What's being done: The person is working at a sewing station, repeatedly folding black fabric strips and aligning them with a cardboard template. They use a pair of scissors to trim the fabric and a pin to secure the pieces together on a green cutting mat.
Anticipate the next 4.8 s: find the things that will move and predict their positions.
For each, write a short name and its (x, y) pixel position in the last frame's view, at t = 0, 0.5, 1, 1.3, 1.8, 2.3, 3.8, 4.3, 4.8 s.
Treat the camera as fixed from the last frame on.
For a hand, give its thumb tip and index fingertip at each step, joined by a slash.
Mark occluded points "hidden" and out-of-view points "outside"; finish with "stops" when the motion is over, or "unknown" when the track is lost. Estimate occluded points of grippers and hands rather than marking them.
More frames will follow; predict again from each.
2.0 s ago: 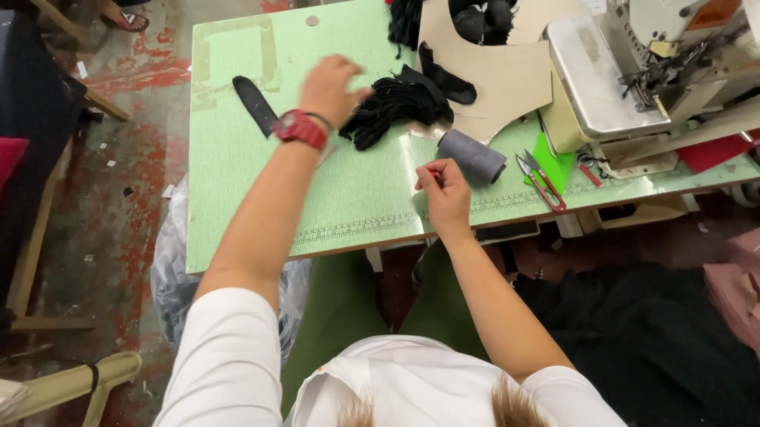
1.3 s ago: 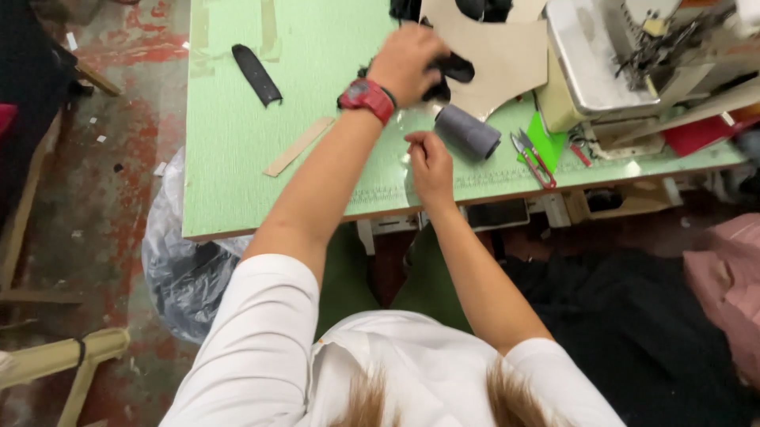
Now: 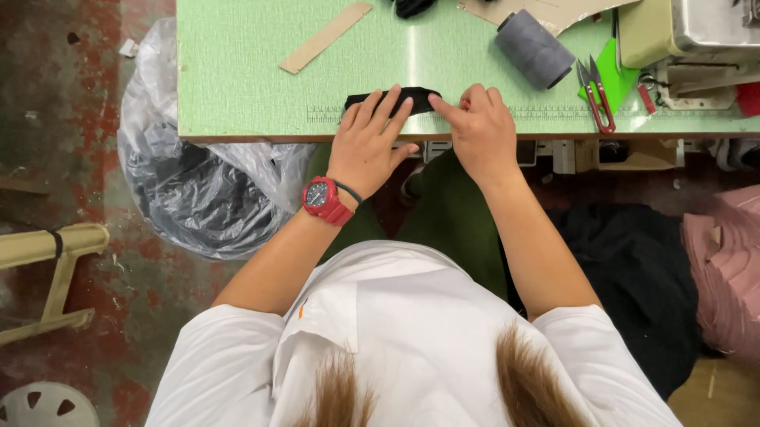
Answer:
black fabric strip: (393, 101) (397, 123) (397, 118) (396, 119) (406, 120) (420, 128) (416, 119) (379, 107) (379, 99)
left hand: (418, 142)/(409, 100) (365, 132)/(361, 130) (362, 117)/(353, 119) (361, 118)/(345, 119) (373, 113)/(372, 123) (397, 128)/(395, 145) (406, 95)/(401, 82) (346, 106)/(333, 101) (347, 118)/(371, 107)
right hand: (465, 111)/(433, 100) (442, 130)/(445, 124) (441, 110)/(453, 118) (441, 113)/(454, 116) (444, 115)/(434, 112) (443, 120)/(435, 117) (433, 153)/(437, 161) (417, 115)/(436, 118) (405, 94)/(414, 92)

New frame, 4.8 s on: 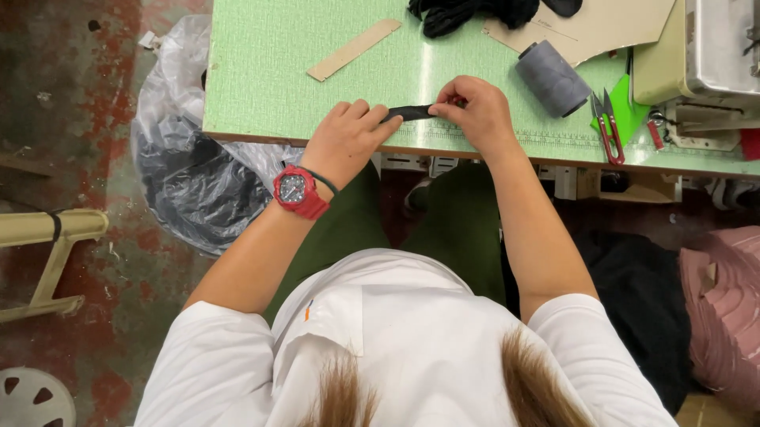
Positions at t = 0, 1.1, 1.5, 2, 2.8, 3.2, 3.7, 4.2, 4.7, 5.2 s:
black fabric strip: (405, 113) (393, 116) (394, 120) (392, 116) (392, 119) (391, 117) (387, 116) (387, 116) (389, 116) (364, 121)
narrow cardboard template: (354, 50) (348, 49) (394, 113) (410, 121) (418, 125) (410, 119) (406, 117) (410, 116) (406, 115) (377, 136)
left hand: (373, 128)/(398, 119) (417, 173)/(417, 114) (416, 173)/(418, 116) (416, 175)/(419, 119) (415, 121)/(414, 123) (409, 121)/(413, 122) (401, 118)/(415, 120) (398, 118)/(419, 117) (407, 119)/(413, 119) (337, 110)/(343, 109)
right hand: (430, 110)/(439, 108) (386, 57)/(395, 55) (427, 104)/(430, 97) (426, 113)/(431, 107) (425, 115)/(433, 108) (479, 77)/(474, 76) (445, 115)/(440, 115) (432, 111)/(451, 118) (424, 106)/(414, 105) (411, 109)/(405, 110)

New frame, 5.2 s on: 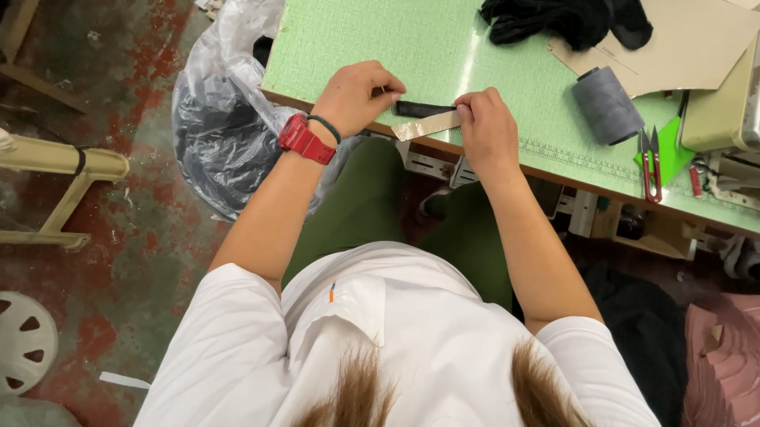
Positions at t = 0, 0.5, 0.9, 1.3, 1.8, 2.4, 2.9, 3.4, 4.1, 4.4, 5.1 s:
narrow cardboard template: (437, 122) (434, 123) (439, 136) (449, 134) (440, 103) (442, 102) (439, 103) (440, 104) (446, 105) (446, 98) (445, 91)
left hand: (395, 94)/(402, 94) (405, 104)/(403, 106) (402, 104)/(405, 108) (403, 105)/(404, 104) (397, 101)/(402, 103) (401, 94)/(398, 100) (397, 92)/(397, 99) (396, 93)/(396, 100) (397, 94)/(397, 100) (396, 94)/(396, 98) (408, 73)/(411, 79)
right hand: (466, 107)/(459, 107) (457, 105)/(441, 101) (443, 129)/(443, 117) (459, 117)/(462, 121) (447, 89)/(451, 97) (445, 87)/(450, 98) (443, 90)/(447, 99) (476, 72)/(462, 52) (408, 108)/(403, 110) (401, 102)/(413, 117) (445, 88)/(454, 89)

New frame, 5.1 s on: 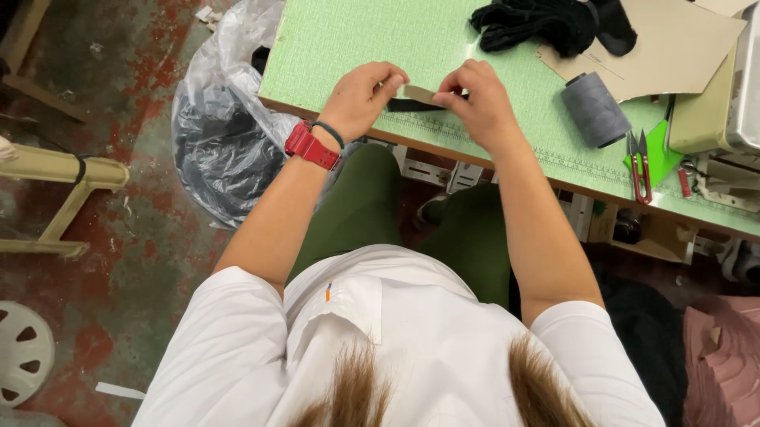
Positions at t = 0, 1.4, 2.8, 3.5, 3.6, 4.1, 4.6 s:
black fabric strip: (416, 107) (447, 105) (446, 100) (435, 111) (432, 112) stops
narrow cardboard template: (437, 97) (510, 77) (509, 76) (520, 80) stops
left hand: (401, 80)/(403, 85) (457, 148)/(457, 106) (436, 133)/(427, 107) (423, 144)/(425, 115) (422, 153)/(426, 120) (416, 158)/(423, 121) (414, 165)/(422, 122)
right hand: (437, 94)/(445, 95) (516, 79)/(512, 70) (500, 83)/(503, 80) (459, 103)/(455, 97) (456, 105)/(451, 104) (447, 108)/(452, 110) (451, 96)/(445, 91)

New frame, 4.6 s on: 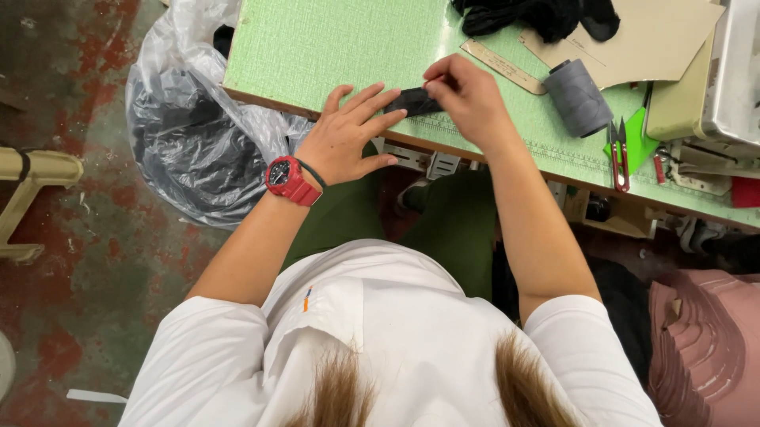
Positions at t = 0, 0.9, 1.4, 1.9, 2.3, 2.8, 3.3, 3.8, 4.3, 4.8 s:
black fabric strip: (410, 103) (427, 95) outside outside outside outside stops
black fabric strip: hidden hidden hidden hidden hidden hidden hidden (490, 17) (424, 85) (447, 99)
left hand: (396, 159)/(404, 114) (393, 100)/(371, 77) outside outside outside (490, 9)/outside (513, 14)/(506, 21) (497, 3)/outside (427, 120)/(422, 67) (413, 101)/(432, 83)
right hand: (434, 85)/(427, 79) (520, 74)/(512, 87) (530, 79)/(521, 89) (532, 82)/(523, 92) (524, 81)/(517, 91) (531, 79)/(524, 81) (529, 78)/(522, 79) (536, 84)/(527, 73) (459, 100)/(456, 98) (520, 96)/(516, 90)

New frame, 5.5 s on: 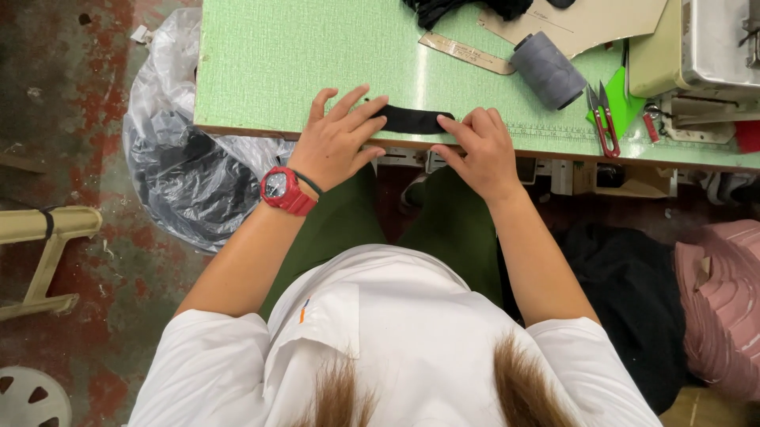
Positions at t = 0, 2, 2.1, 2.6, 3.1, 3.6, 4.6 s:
black fabric strip: (410, 120) outside outside hidden hidden hidden hidden
black fabric strip: hidden hidden hidden hidden hidden (438, 36) (427, 76)
right hand: (433, 142)/(441, 118) outside outside (668, 187)/(671, 179) (598, 184)/(581, 176) (565, 191)/(547, 183) (442, 97)/(446, 108)

